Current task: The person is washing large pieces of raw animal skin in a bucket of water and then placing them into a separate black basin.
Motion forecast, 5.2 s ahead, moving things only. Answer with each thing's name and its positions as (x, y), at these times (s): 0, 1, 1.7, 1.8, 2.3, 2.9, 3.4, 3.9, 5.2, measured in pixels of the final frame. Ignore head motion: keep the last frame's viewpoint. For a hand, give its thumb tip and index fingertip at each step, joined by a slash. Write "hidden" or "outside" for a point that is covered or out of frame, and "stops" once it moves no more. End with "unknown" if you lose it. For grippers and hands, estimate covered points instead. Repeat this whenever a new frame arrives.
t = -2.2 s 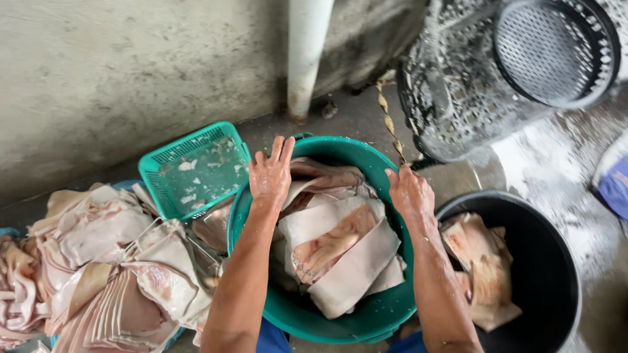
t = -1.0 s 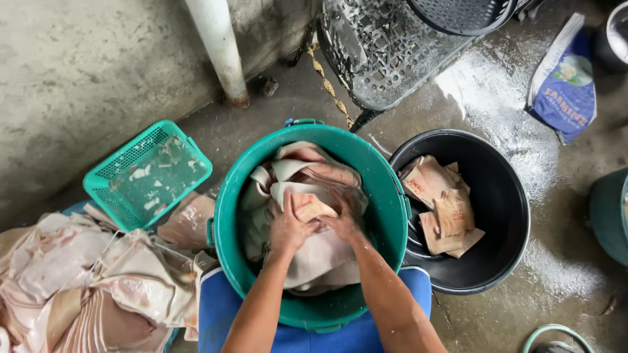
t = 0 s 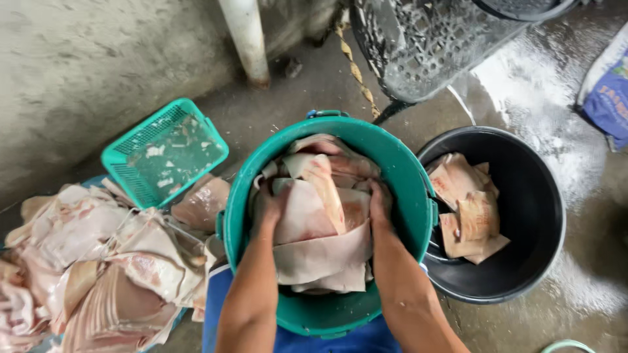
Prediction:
folded piece of raw animal skin: (316, 201) (314, 214) (322, 211) (326, 212) (338, 196) (354, 173) (341, 175) (334, 177) (337, 181)
left hand: (289, 190)/(272, 180) (330, 235)/(318, 209) (341, 229)/(328, 200) (338, 226)/(327, 200) (309, 200)/(282, 184) (342, 190)/(332, 169) (329, 173)/(325, 170) (347, 240)/(339, 217) (343, 235)/(332, 216)
right hand: (367, 185)/(362, 182) (342, 177)/(354, 158) (353, 178)/(359, 164) (354, 187)/(360, 172) (362, 195)/(350, 192) (371, 172)/(372, 170) (343, 174)/(350, 161) (346, 175)/(350, 171) (346, 190)/(355, 191)

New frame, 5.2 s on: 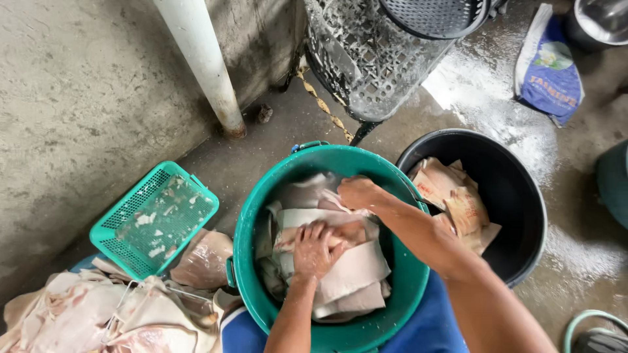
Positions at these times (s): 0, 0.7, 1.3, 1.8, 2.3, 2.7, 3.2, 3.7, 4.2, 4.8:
folded piece of raw animal skin: (329, 196) (309, 229) (299, 218) (320, 222) (308, 213) (300, 240) (316, 243) (323, 237) (314, 236) (324, 209)
left hand: (343, 244)/(330, 229) (313, 257)/(299, 242) (301, 247)/(298, 238) (302, 234)/(293, 232) (292, 231)/(308, 224) (289, 227)/(281, 219) (308, 235)/(308, 230) (306, 247)/(306, 229) (316, 237)/(297, 222) (324, 205)/(321, 214)
right hand: (338, 204)/(347, 204) (326, 277)/(325, 253) (310, 243)/(308, 229) (339, 203)/(340, 194) (323, 249)/(326, 234) (305, 218)/(307, 205) (337, 210)/(341, 203) (339, 237)/(340, 227) (332, 244)/(329, 235) (328, 209)/(326, 197)

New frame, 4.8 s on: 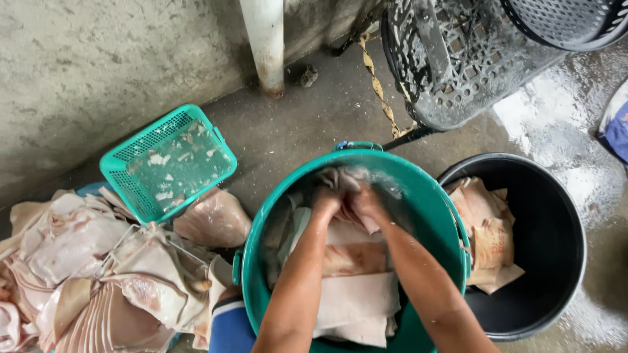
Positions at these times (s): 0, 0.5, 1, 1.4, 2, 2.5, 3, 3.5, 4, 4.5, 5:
folded piece of raw animal skin: (345, 191) (351, 199) (327, 230) (321, 223) (329, 222) (330, 221) (323, 232) (338, 216) (366, 244) (354, 260) (354, 260)
left hand: (347, 187)/(340, 195) (338, 184)/(335, 182) (323, 227)/(327, 222) (317, 229)/(307, 222) (320, 230)/(319, 217) (321, 217)/(318, 212) (326, 211)/(317, 206) (331, 212)/(319, 201) (340, 270)/(330, 251) (335, 280)/(325, 262) (337, 281)/(325, 267)
right hand: (351, 192)/(350, 179) (362, 197)/(363, 178) (323, 227)/(318, 212) (344, 188)/(346, 174) (345, 219)/(353, 201) (353, 194)/(358, 186) (321, 223)/(326, 207) (350, 212)/(351, 194) (359, 274)/(374, 247) (352, 274)/(357, 256) (352, 274)/(357, 257)

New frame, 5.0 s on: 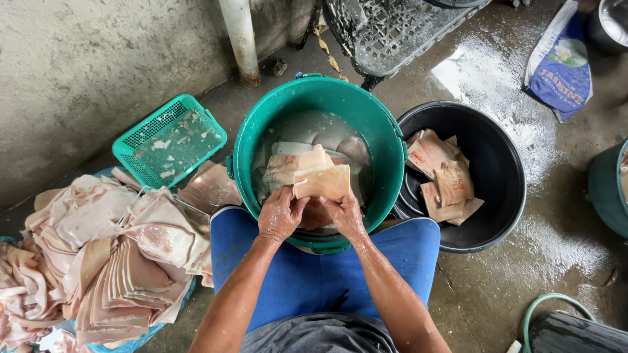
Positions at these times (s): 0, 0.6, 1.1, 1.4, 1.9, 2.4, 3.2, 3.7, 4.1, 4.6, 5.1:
folded piece of raw animal skin: (321, 182) (319, 182) (320, 181) (320, 182) (320, 183) (320, 182) (320, 181) (335, 136) (327, 146) (323, 157) (346, 163)
left hand: (308, 196)/(297, 188) (307, 196)/(297, 185) (307, 197)/(298, 183) (307, 198)/(298, 184) (307, 198)/(297, 184) (307, 198)/(297, 183) (308, 197)/(298, 184) (316, 172)/(306, 152) (309, 174)/(298, 157) (311, 178)/(299, 155) (340, 175)/(338, 153)
right hand: (323, 197)/(325, 184) (322, 198)/(325, 183) (323, 199)/(326, 183) (323, 199)/(326, 183) (323, 200)/(326, 182) (322, 199)/(326, 182) (324, 200)/(327, 182) (334, 174)/(339, 158) (329, 176)/(335, 159) (329, 183)/(336, 163) (351, 185)/(365, 156)

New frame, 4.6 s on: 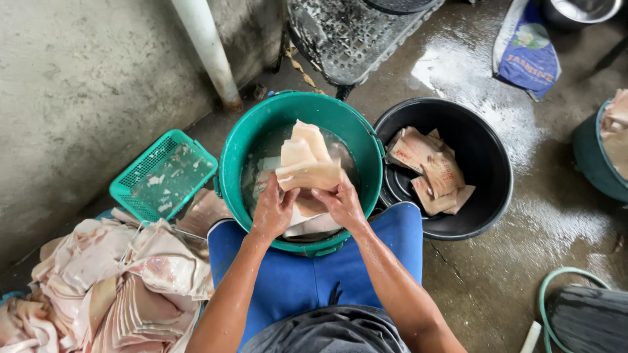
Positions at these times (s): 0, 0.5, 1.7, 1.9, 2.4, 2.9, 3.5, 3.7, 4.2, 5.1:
folded piece of raw animal skin: (308, 167) (330, 169) (434, 193) (413, 165) stops
large pinkish sheet of raw animal skin: (272, 183) (272, 183) (272, 183) (272, 183) (272, 183) (272, 183) (311, 209) (309, 203) (304, 230) (303, 212)
left hand: (296, 187)/(282, 166) (323, 180)/(317, 160) (443, 180)/(434, 158) (431, 186)/(418, 156) (433, 154)/(436, 132) (296, 253)/(293, 219) (293, 212)/(296, 205) (303, 212)/(303, 209) (264, 191)/(282, 197) (274, 204)/(270, 208)
right hand: (315, 190)/(319, 170) (335, 188)/(345, 159) (448, 190)/(458, 181) (433, 193)/(452, 190) (431, 172)/(435, 159) (326, 243)/(308, 215) (323, 192)/(319, 175) (333, 149)/(329, 151) (280, 209)/(279, 193) (310, 199)/(310, 191)

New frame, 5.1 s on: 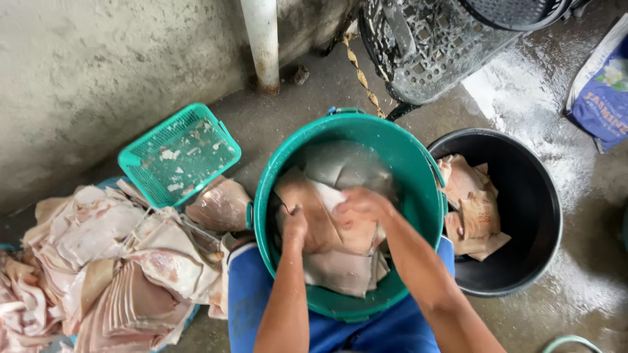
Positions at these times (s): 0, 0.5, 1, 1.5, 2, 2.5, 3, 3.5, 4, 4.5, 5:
large pinkish sheet of raw animal skin: (326, 214) (342, 215) (345, 224) (339, 198) (348, 189) (347, 192) (353, 188) (351, 188) (360, 216) (373, 201) (350, 206)
left hand: (300, 203)/(294, 205) (308, 197)/(299, 188) (307, 198)/(302, 187) (338, 220)/(325, 193) (328, 197)/(317, 188) (334, 192)/(323, 182) (351, 200)/(342, 187) (333, 179)/(344, 179) (327, 179)/(345, 181) (382, 230)/(346, 188) (334, 213)/(337, 204)
right hand: (339, 209)/(340, 199) (378, 234)/(377, 226) (385, 240)/(387, 233) (338, 220)/(332, 207) (365, 165)/(378, 163) (341, 169)/(358, 150) (366, 181)/(378, 165) (345, 198)/(342, 187) (364, 191)/(360, 184) (380, 219)/(370, 199) (357, 218)/(349, 201)

